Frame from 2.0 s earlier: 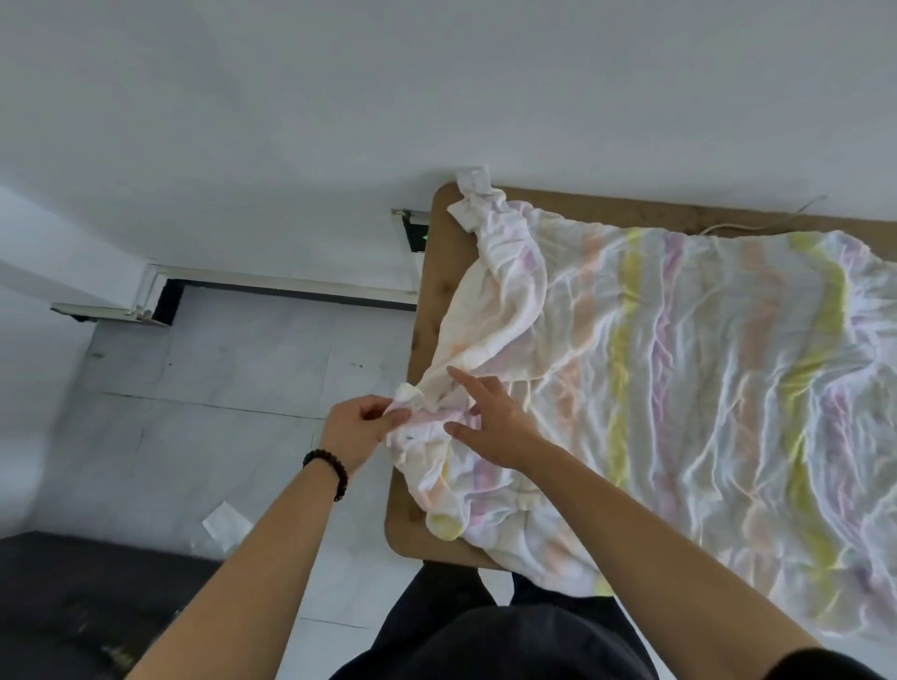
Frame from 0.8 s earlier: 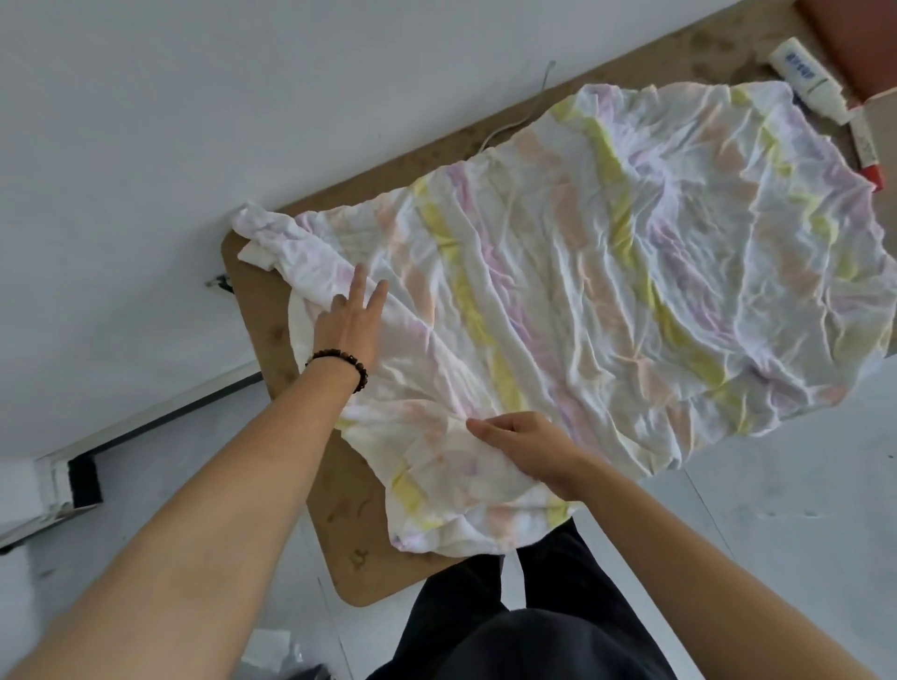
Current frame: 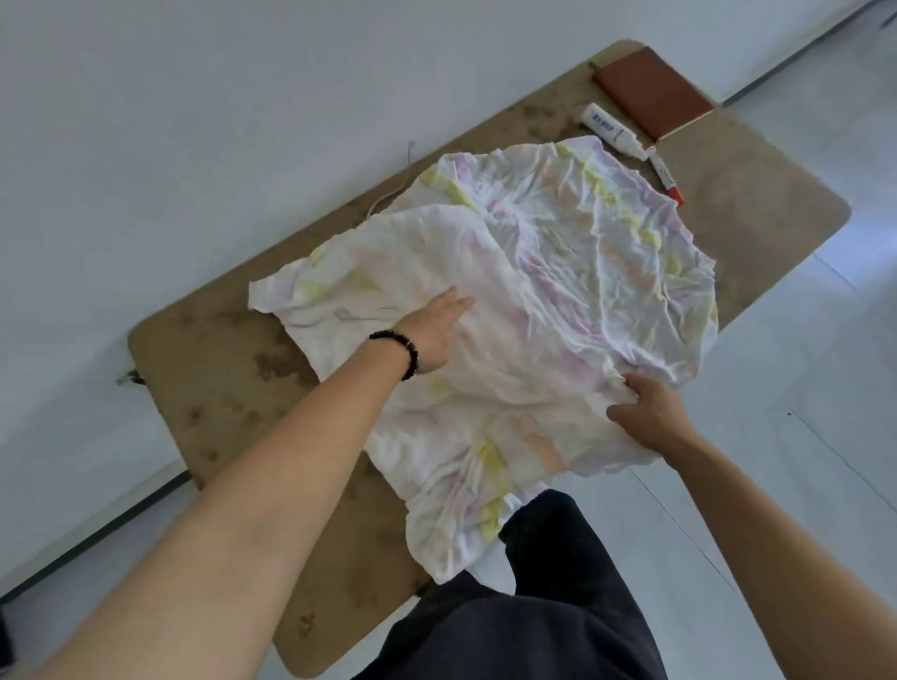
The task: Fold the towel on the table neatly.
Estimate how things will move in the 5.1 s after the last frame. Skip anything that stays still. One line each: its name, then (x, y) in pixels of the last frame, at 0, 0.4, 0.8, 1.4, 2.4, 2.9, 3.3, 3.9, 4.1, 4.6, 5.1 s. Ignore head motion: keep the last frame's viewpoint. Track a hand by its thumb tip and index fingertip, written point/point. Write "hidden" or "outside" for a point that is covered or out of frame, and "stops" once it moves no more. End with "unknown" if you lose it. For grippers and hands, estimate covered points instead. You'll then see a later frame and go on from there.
white towel with pastel stripes: (512, 322) (520, 307) (523, 297) (469, 316) (441, 323) (270, 371) (318, 403) (329, 396) (354, 396) (376, 402) (377, 392)
left hand: (445, 338)/(472, 295) (381, 299)/(363, 276) (357, 397)/(338, 370) (284, 421)/(271, 390) (267, 309)/(268, 304) (96, 234)/(116, 238) (113, 355)/(120, 352) (209, 324)/(220, 309) (268, 305)/(265, 296) (270, 310)/(262, 303) (306, 220)/(342, 211)
right hand: (613, 416)/(611, 396) (536, 304)/(545, 286) (520, 335)/(503, 311) (376, 451)/(412, 419) (377, 501)/(379, 477) (239, 554)/(244, 578) (236, 575)/(258, 590) (287, 528)/(315, 521) (321, 490)/(348, 477) (421, 417)/(445, 409) (444, 400)/(466, 390)

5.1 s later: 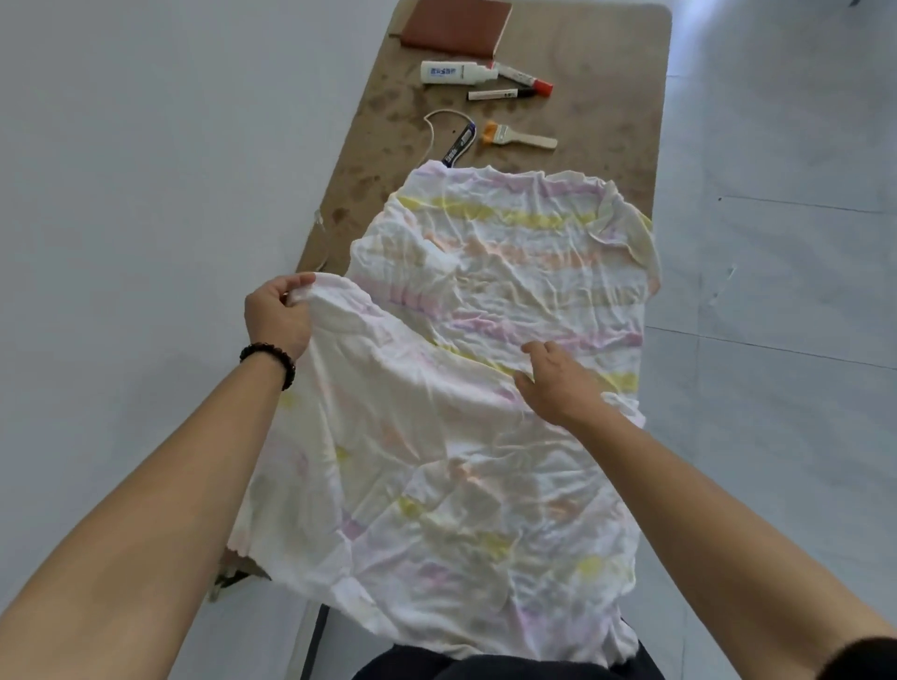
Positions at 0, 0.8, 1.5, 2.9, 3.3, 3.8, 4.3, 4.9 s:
white towel with pastel stripes: (462, 407) (431, 382) (463, 344) (427, 415) (424, 431) (497, 483) (481, 431) (522, 413)
left hand: (292, 313)/(315, 282) (307, 231)/(317, 206) (393, 189)/(381, 140) (217, 480)/(220, 484) (232, 502)/(224, 503) (512, 654)/(490, 623) (663, 601)/(617, 589) (666, 617)/(638, 616)
right hand: (518, 369)/(524, 349) (601, 227)/(601, 237) (530, 222)/(546, 182) (386, 602)/(384, 580) (435, 582)/(432, 534) (695, 653)/(694, 603) (757, 581)/(743, 536) (660, 440)/(664, 415)

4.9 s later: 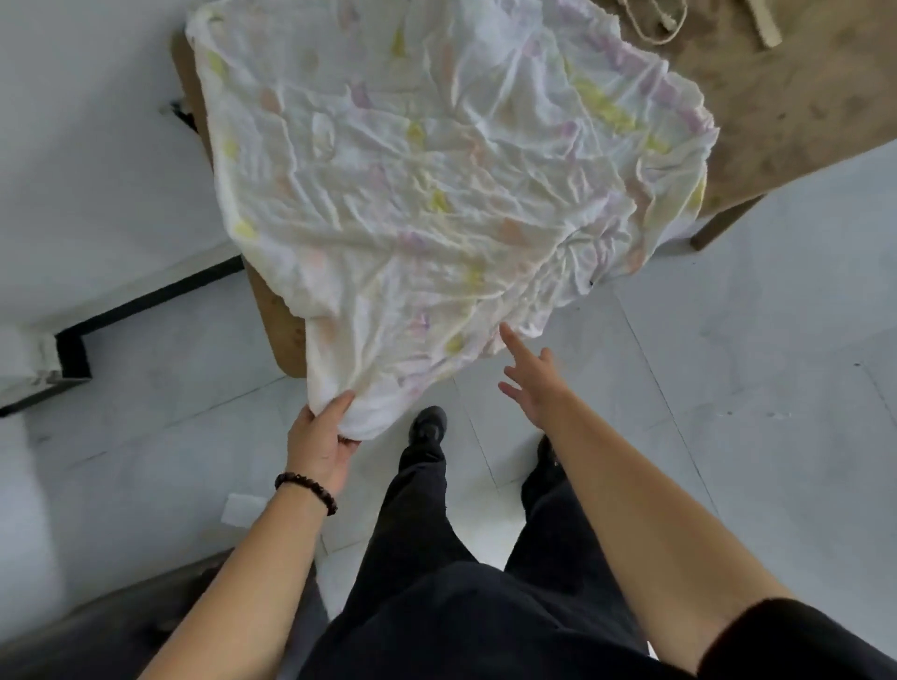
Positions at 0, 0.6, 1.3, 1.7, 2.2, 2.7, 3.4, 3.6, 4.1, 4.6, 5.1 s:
white towel with pastel stripes: (428, 182) (455, 226) (411, 300) (414, 289) (436, 308) (433, 294) (443, 243) (447, 238) (474, 285) (469, 309) (467, 327)
left hand: (352, 393)/(343, 383) (346, 481)/(344, 481) (224, 549)/(236, 538) (214, 541)/(206, 540) (261, 520)/(238, 505) (213, 503)/(209, 490) (242, 482)/(228, 471) (249, 492)/(235, 490) (296, 541)/(285, 507) (325, 549)/(328, 533) (334, 511)/(331, 480)
right hand: (497, 326)/(537, 345) (549, 364)/(543, 355) (519, 408)/(494, 415) (516, 394)/(507, 372) (649, 408)/(623, 373) (542, 408)/(535, 411) (570, 316)/(575, 321) (560, 310)/(556, 311) (718, 375)/(712, 372) (765, 406)/(755, 383) (688, 430)/(681, 415)

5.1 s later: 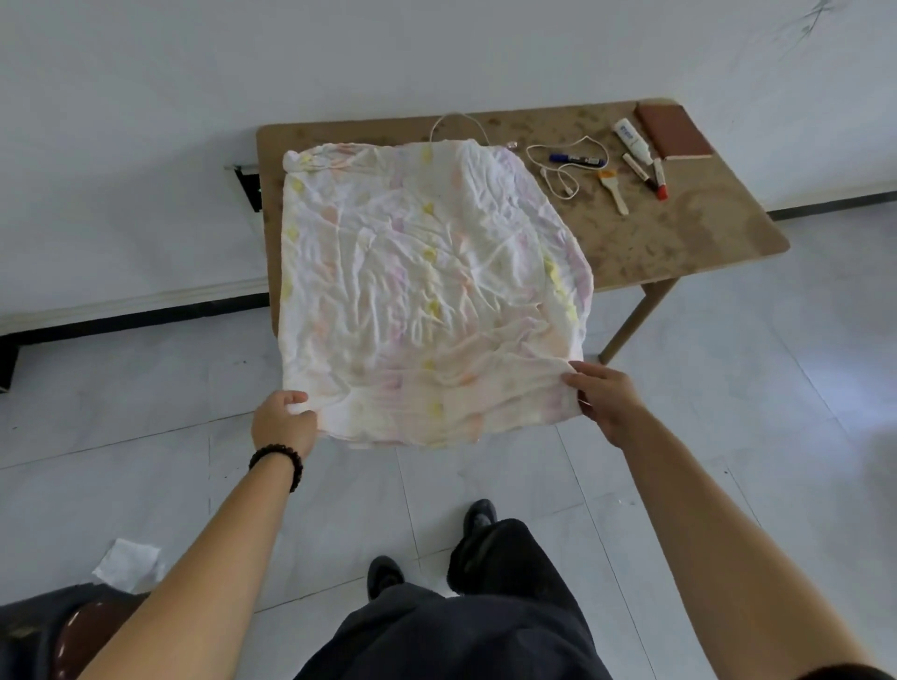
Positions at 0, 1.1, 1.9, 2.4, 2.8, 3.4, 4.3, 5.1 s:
white towel with pastel stripes: (435, 287) (495, 242) (487, 256) (490, 250) (489, 247) (510, 241) (502, 241) (493, 219)
left hand: (302, 420)/(305, 400) (527, 389)/(531, 397) (524, 401)/(516, 401) (519, 370)/(522, 369) (515, 401)/(517, 405) (579, 386)/(572, 375) (546, 326)/(551, 343) (523, 335)/(533, 346)
right hand: (564, 380)/(560, 370) (564, 322)/(557, 326) (557, 353)/(556, 367) (548, 373)/(540, 396) (578, 347)/(573, 356) (544, 351)/(552, 377) (579, 328)/(584, 345) (572, 266)/(560, 275)

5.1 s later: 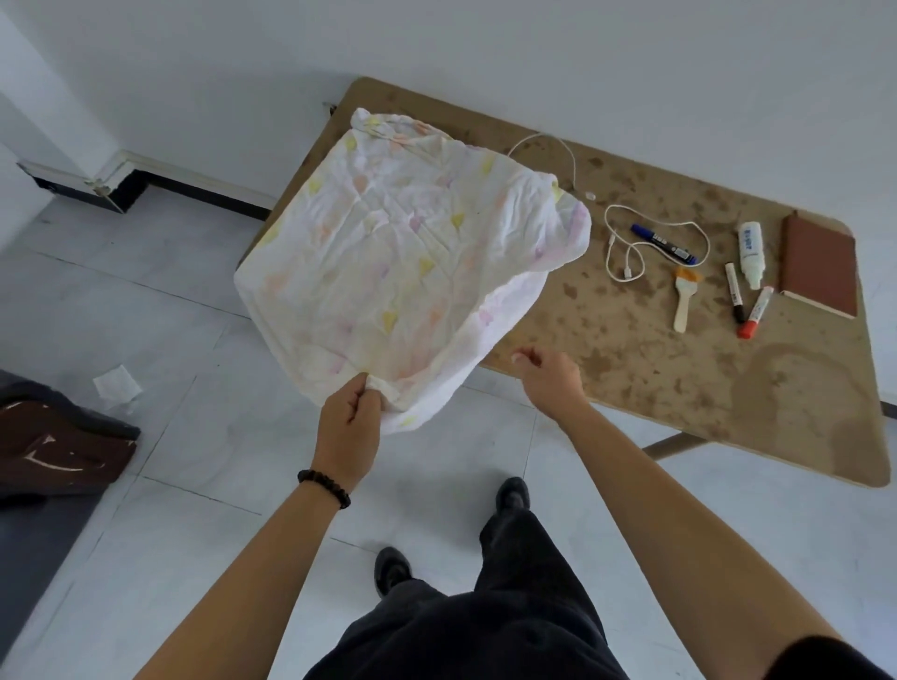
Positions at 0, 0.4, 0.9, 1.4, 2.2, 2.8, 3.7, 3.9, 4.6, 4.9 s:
white towel with pastel stripes: (406, 259) (442, 239) (465, 215) (473, 200) (450, 219) (445, 176) (476, 291) (476, 278) outside (638, 116)
left hand: (373, 398)/(368, 417) (437, 372)/(428, 394) (491, 332)/(481, 357) (496, 318)/(491, 329) (465, 340)/(460, 349) (200, 196)/(196, 227) (342, 375)/(325, 369) (290, 335)/(293, 348) unknown
right hand: (523, 354)/(510, 357) (560, 252)/(557, 243) (570, 217)/(562, 219) (602, 186)/(598, 191) (560, 217)/(576, 222) (730, 58)/(746, 28) (726, 260)/(722, 261) (765, 229)/(754, 229) outside outside

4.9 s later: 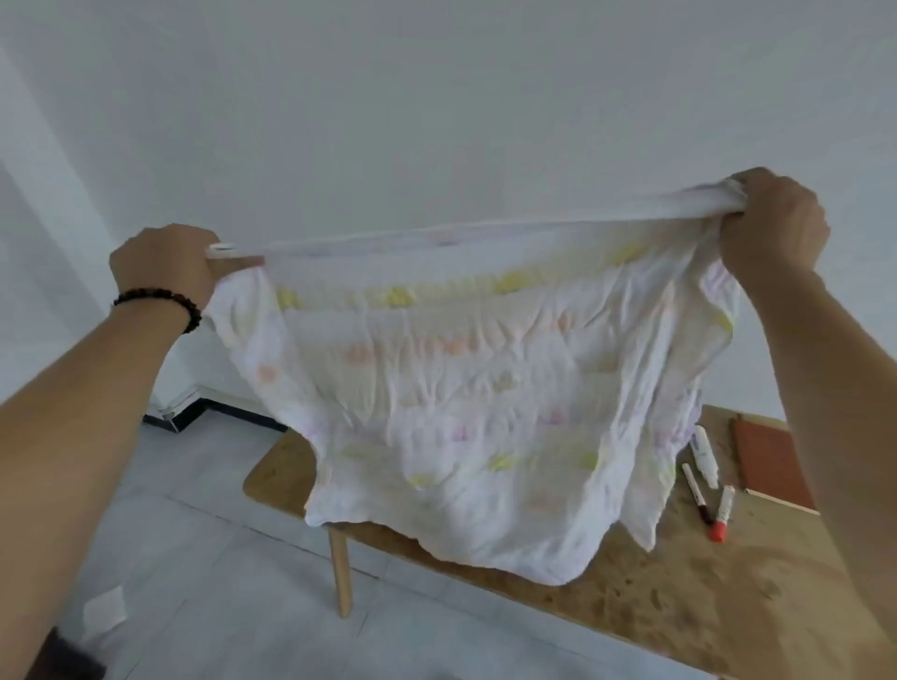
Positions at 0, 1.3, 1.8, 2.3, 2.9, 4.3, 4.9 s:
white towel with pastel stripes: (476, 379) (347, 300) (450, 261) (407, 289) (429, 448) (424, 450) (429, 457)
left hand: (259, 252)/(202, 279) (233, 206)/(230, 204) unknown
right hand: (747, 209)/(739, 187) (614, 243)/(616, 212) (659, 188)/(680, 172) (592, 373)/(617, 357) (530, 630)/(538, 622) (477, 622)/(482, 625) (586, 552)/(596, 550)

